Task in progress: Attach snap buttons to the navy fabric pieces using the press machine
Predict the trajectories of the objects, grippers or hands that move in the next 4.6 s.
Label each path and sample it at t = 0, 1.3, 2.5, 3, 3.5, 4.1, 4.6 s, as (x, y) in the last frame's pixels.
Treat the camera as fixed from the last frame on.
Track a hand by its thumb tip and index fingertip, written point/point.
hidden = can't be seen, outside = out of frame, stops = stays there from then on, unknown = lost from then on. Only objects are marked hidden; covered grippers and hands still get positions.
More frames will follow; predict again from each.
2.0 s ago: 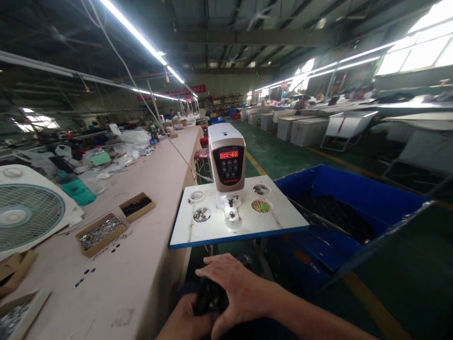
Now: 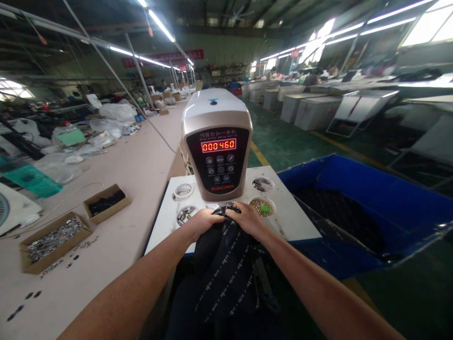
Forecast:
left hand: (226, 221)/(226, 220) (217, 219)/(217, 217) unknown

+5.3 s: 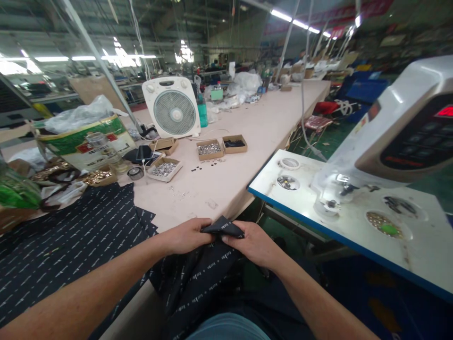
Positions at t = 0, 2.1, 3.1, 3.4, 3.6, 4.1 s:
navy printed fabric piece: (202, 272) hidden (244, 299) (246, 304) (244, 307) (247, 293)
small black snap button: hidden (204, 173) (244, 268) (246, 271) (245, 271) hidden
right hand: (225, 240)/(227, 242) (207, 174)/(206, 176) (248, 272)/(242, 255) (251, 275)/(243, 255) (250, 275)/(239, 257) (246, 320)/(245, 256)

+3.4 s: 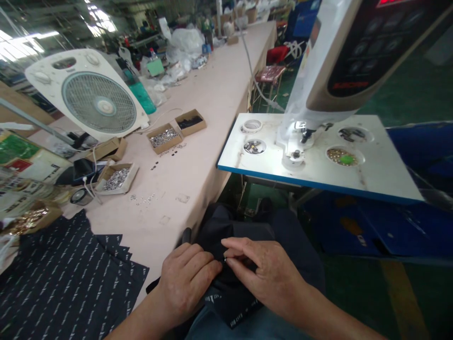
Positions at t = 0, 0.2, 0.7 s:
navy printed fabric piece: (230, 295) (229, 298) (229, 283)
right hand: (231, 260)/(218, 244) (230, 261)/(215, 248) (230, 315)/(217, 247)

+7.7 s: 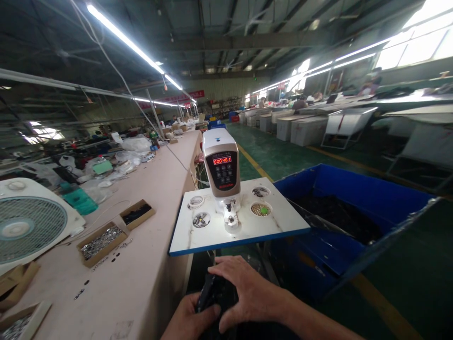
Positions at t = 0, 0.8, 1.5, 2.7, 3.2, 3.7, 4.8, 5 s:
navy printed fabric piece: (216, 297) (233, 275) (236, 245) (237, 254) (234, 248) (237, 249) (241, 332) outside
left hand: (222, 304)/(222, 313) (237, 246)/(237, 247) (232, 218)/(232, 220) (228, 218)/(224, 218) (228, 215)/(225, 217) (228, 220)/(224, 219) (242, 309)/(241, 304) (240, 330)/(238, 326)
right hand: (224, 321)/(210, 271) (236, 237)/(240, 245) (232, 211)/(236, 216) (232, 213)/(232, 211) (232, 209)/(231, 210) (232, 211)/(234, 212) (236, 264)/(233, 262) (232, 278)/(229, 273)

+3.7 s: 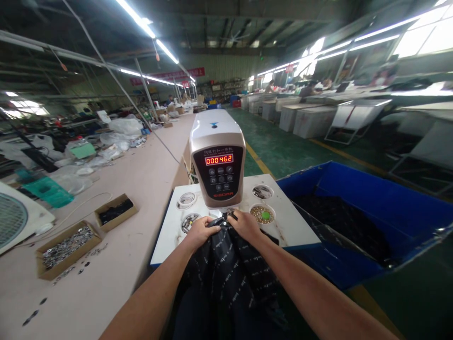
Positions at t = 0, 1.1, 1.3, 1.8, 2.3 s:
navy printed fabric piece: (230, 264) outside outside outside outside
left hand: (221, 229)/(216, 226) outside outside outside outside
right hand: (228, 216)/(229, 216) (228, 311)/(224, 304) outside/(216, 330) outside outside

